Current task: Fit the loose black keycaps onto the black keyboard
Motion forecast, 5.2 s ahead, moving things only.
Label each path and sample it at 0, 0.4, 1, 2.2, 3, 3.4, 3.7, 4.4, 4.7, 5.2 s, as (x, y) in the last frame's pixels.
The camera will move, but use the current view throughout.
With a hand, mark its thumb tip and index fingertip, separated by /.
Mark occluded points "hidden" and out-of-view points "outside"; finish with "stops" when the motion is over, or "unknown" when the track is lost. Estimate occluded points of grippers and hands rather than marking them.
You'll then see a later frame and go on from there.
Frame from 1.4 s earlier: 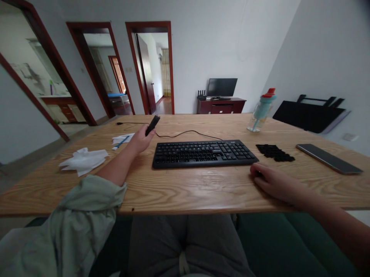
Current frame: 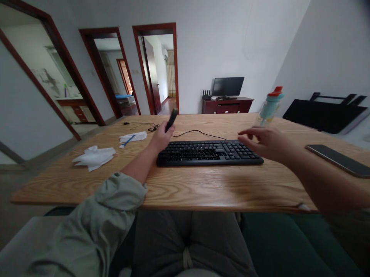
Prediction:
long black pry tool: (171, 121) (184, 137) (192, 138) (192, 140) (194, 141) (193, 142) (193, 141) (194, 146) (194, 143) (194, 148)
left hand: (174, 127)/(173, 130) (183, 150)/(182, 147) (175, 149)/(175, 148) (175, 151)/(174, 149) (176, 151)/(176, 149) (176, 152)/(176, 152) (176, 152)/(174, 149) (175, 156)/(177, 157) (187, 152)/(187, 143) (181, 156)/(185, 152)
right hand: (238, 139)/(237, 138) (184, 133)/(185, 138) (192, 133)/(193, 138) (189, 138)/(192, 143) (190, 141)/(193, 139) (189, 141)/(191, 141) (191, 139)/(194, 139) (194, 149)/(195, 146) (194, 146)/(194, 143) (196, 153)/(195, 149)

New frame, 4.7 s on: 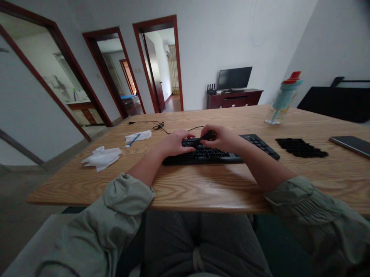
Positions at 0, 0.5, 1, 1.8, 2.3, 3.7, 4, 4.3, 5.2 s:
long black pry tool: (202, 139) (202, 145) (205, 144) (206, 143) (204, 139) (181, 129) (176, 130) (179, 127) (181, 126)
left hand: (194, 149)/(194, 140) (188, 153)/(192, 149) (186, 153)/(191, 149) (184, 153)/(186, 149) (186, 153)/(186, 150) (188, 144)/(187, 142) (188, 138)/(184, 144) (190, 125)/(183, 136) (188, 119)/(183, 132)
right hand: (202, 143)/(202, 139) (204, 150)/(203, 146) (208, 148)/(206, 144) (195, 151)/(194, 146) (195, 149)/(191, 144) (186, 147)/(185, 146) (186, 147)/(185, 146) (186, 147)/(185, 147) (189, 151)/(181, 150)

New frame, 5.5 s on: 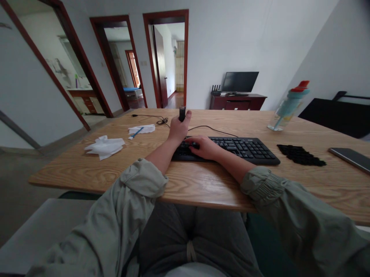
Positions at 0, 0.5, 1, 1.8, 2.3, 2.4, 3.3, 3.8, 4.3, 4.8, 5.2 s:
long black pry tool: (182, 116) (161, 110) (168, 113) (173, 117) (173, 116) (173, 115) (196, 126) (203, 125) (204, 127) (207, 125) (204, 126)
black keycap: (190, 144) (189, 144) (280, 159) (291, 159) hidden hidden hidden hidden hidden hidden hidden
left hand: (191, 110)/(184, 124) (170, 103)/(167, 117) (177, 109)/(171, 121) (182, 115)/(173, 126) (182, 115)/(174, 124) (183, 115)/(176, 123) (194, 137)/(190, 140) (188, 137)/(188, 133) (186, 137)/(187, 135) (186, 144)/(190, 131) (188, 143)/(190, 131)
right hand: (191, 148)/(184, 142) (187, 147)/(183, 143) (273, 163)/(276, 161) (291, 162)/(289, 161) (289, 156)/(289, 157) (277, 148)/(279, 151) (201, 119)/(202, 124) (209, 117)/(210, 125) (209, 116)/(212, 127) (214, 114)/(213, 123) (210, 115)/(213, 122)

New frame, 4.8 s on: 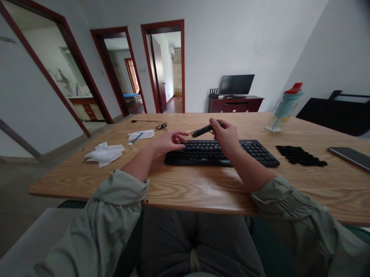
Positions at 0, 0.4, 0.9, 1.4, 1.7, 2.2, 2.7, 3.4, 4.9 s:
long black pry tool: (205, 129) (202, 131) (196, 136) (197, 139) (199, 135) (197, 138) (196, 138) (196, 140) (200, 138)
left hand: (185, 149)/(189, 136) (187, 147)/(189, 136) (190, 148)/(190, 141) (184, 148)/(189, 145) (182, 145)/(187, 140) (183, 153)/(182, 150) (182, 151)/(183, 151) (180, 151)/(182, 151) (191, 150)/(193, 139)
right hand: (211, 119)/(211, 128) (208, 120)/(211, 126) (198, 127)/(203, 129) (192, 141)/(193, 140) (195, 134)/(199, 136) (192, 136)/(196, 138) (192, 137)/(196, 139) (193, 138)/(198, 139) (196, 144)/(196, 139)

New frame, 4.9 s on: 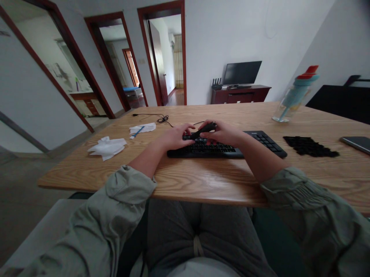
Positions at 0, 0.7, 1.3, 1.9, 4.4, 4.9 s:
long black pry tool: (203, 130) (192, 126) (193, 127) (188, 124) (166, 111) (167, 111)
left hand: (193, 143)/(196, 131) (191, 135)/(190, 133) (190, 133)/(188, 133) (189, 130)/(185, 130) (172, 116)/(170, 123) (174, 117)/(172, 123)
right hand: (199, 136)/(199, 131) (191, 143)/(187, 144) (189, 145)/(185, 144) (186, 145)/(183, 145) (312, 157)/(313, 158) (311, 161)/(310, 159)

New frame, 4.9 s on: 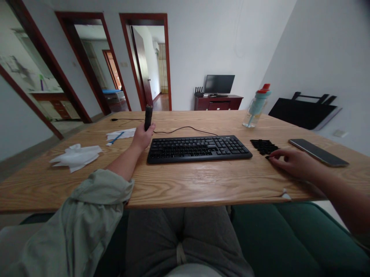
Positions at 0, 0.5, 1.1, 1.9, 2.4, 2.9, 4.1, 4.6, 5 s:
long black pry tool: (148, 118) (151, 118) (163, 129) (174, 134) (173, 137) (173, 137) (171, 132) (165, 132) (160, 132)
left hand: (155, 124)/(153, 129) (156, 124)/(153, 130) (168, 142)/(167, 139) (160, 142)/(161, 141) (159, 146)/(162, 144) (169, 148)/(168, 143) (163, 142)/(165, 138) (160, 141)/(162, 140) (159, 139)/(160, 140)
right hand: (270, 160)/(270, 159) (263, 153)/(264, 154) (157, 132)/(162, 136) (166, 136)/(172, 142) (167, 142)/(169, 140) (172, 142)/(168, 138) (168, 153)/(164, 150) (166, 152)/(164, 148) (164, 152)/(161, 150)

